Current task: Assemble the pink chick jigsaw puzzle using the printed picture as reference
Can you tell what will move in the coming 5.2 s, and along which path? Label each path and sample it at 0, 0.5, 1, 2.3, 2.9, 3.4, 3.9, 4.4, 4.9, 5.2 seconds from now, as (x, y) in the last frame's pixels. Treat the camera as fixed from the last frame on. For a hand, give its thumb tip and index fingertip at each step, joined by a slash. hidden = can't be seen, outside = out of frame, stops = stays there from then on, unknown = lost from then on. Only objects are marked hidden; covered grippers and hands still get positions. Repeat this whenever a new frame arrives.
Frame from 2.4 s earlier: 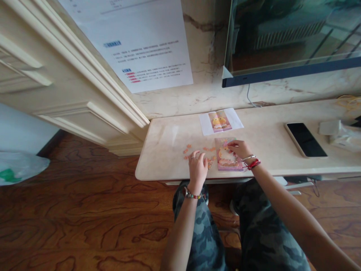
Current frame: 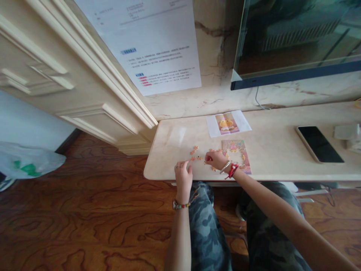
small yellow-orange puzzle piece: (206, 160) (227, 159) (240, 153) (246, 149) (240, 145) (242, 149) stops
left hand: (190, 166)/(191, 162) (227, 163)/(225, 164) (226, 159)/(227, 159) (231, 162)/(232, 158) (233, 162)/(234, 157) (233, 161)/(234, 156) (232, 159)/(235, 152) stops
right hand: (208, 162)/(207, 162) (230, 162)/(225, 155) (240, 158)/(237, 156) (247, 151)/(244, 150) (241, 146)/(237, 146) (243, 150)/(242, 149) stops

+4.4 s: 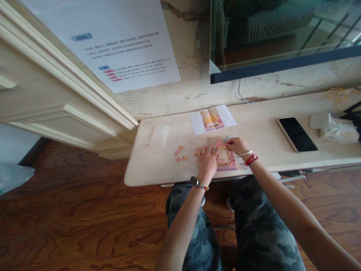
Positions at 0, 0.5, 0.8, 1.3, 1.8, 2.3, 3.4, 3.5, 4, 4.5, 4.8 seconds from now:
left hand: (217, 156)/(220, 149) (218, 155)/(220, 150) (218, 156)/(220, 150) (218, 154)/(221, 146) (218, 153)/(221, 145) (212, 153)/(214, 152) (200, 172)/(202, 163) (199, 172)/(200, 163) (197, 175)/(198, 167) (177, 172)/(176, 165) (174, 167)/(174, 161)
right hand: (227, 145)/(227, 146) (227, 145)/(227, 146) (227, 146)/(227, 147) (225, 148)/(226, 147) (234, 143)/(233, 145) (227, 153)/(225, 151) (207, 154)/(206, 154) (208, 157)/(205, 156) (210, 158)/(207, 157) (206, 158)/(204, 158) (188, 160)/(187, 158)

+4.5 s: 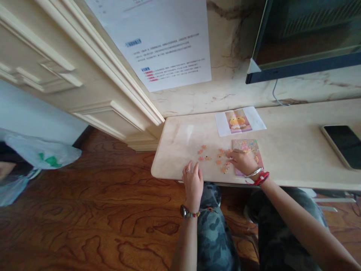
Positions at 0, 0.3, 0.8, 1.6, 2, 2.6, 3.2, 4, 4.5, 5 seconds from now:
yellow puzzle piece with black chick eye: (208, 158) (207, 158) (240, 154) (251, 153) stops
left hand: (200, 170)/(199, 163) (198, 165)/(198, 159) (215, 172)/(216, 166) (247, 164)/(252, 156) (247, 164)/(253, 156) (246, 164)/(253, 156) (247, 164)/(253, 155) (247, 162)/(252, 155) (249, 164)/(252, 154) (250, 164)/(252, 155)
right hand: (230, 160)/(227, 159) (211, 160)/(210, 157) (240, 157)/(240, 156) (254, 155)/(252, 157) (255, 155)/(253, 155) (260, 158)/(254, 154) (258, 161)/(254, 158) (262, 160)/(253, 155) stops

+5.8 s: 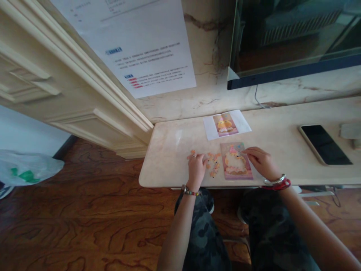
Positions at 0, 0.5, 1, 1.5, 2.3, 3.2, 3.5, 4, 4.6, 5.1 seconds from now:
small yellow puzzle piece: (205, 157) (228, 154) (232, 153) (224, 153) (229, 158) stops
left hand: (205, 160)/(205, 158) (227, 156)/(229, 157) (231, 154)/(234, 154) (225, 154)/(227, 155) (224, 166)/(228, 159) (223, 165)/(227, 160) (222, 166)/(228, 159) (219, 164)/(227, 159) (224, 164)/(229, 160) (210, 155)/(218, 152)
right hand: (249, 156)/(243, 154) (256, 161)/(250, 159) (256, 162)/(249, 159) (246, 156)/(242, 154) (232, 155)/(233, 157) (232, 160)/(229, 158) (231, 160)/(229, 159) (237, 159)/(231, 155) (230, 158)/(230, 156) (230, 153)/(229, 154)

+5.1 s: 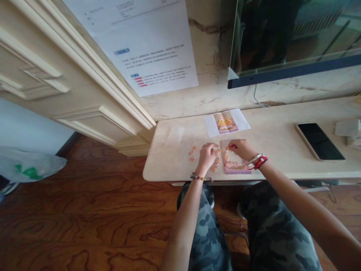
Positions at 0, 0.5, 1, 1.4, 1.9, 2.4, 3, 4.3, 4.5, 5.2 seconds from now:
small pink-and-yellow puzzle piece: hidden (212, 151) (217, 153) (219, 153) (237, 145) (236, 146) (240, 144) (237, 146) stops
left hand: (211, 151)/(218, 148) (192, 142)/(194, 141) (198, 146)/(202, 145) (203, 143)/(206, 142) (226, 148)/(230, 145) (231, 152)/(237, 148) (218, 145)/(222, 142) (230, 152)/(236, 150) stops
right hand: (230, 148)/(229, 150) (211, 151)/(211, 152) (217, 155)/(216, 155) (221, 153)/(222, 153) (238, 147)/(237, 148) (239, 147)/(238, 149) (241, 145)/(239, 145) (239, 147)/(240, 149) stops

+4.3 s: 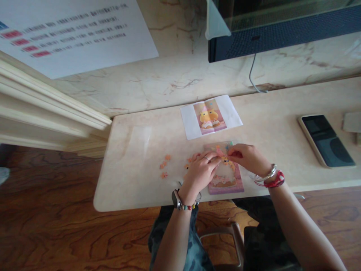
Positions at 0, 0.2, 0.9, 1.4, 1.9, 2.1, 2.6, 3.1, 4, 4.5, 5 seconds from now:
small pink-and-yellow puzzle piece: (227, 154) (227, 154) (228, 156) (229, 157) (219, 153) (215, 154) (214, 157) (213, 158) (216, 159) (213, 159) (214, 161)
left hand: (217, 165)/(225, 161) (216, 165)/(224, 161) (215, 165)/(224, 161) (215, 165)/(224, 159) (205, 160)/(212, 155) (207, 162)/(212, 156) (207, 164)/(212, 157) (207, 165)/(214, 158) (205, 166)/(213, 162) (201, 165)/(213, 157) (164, 161)/(169, 151)
right hand: (230, 157)/(230, 159) (230, 157)/(230, 159) (229, 157)/(228, 158) (232, 157)/(231, 160) (223, 157)/(219, 157) (220, 155)/(216, 158) (217, 162)/(216, 159) (215, 161)/(215, 161) (227, 166)/(215, 161) (228, 165)/(216, 160) (217, 166)/(211, 163)

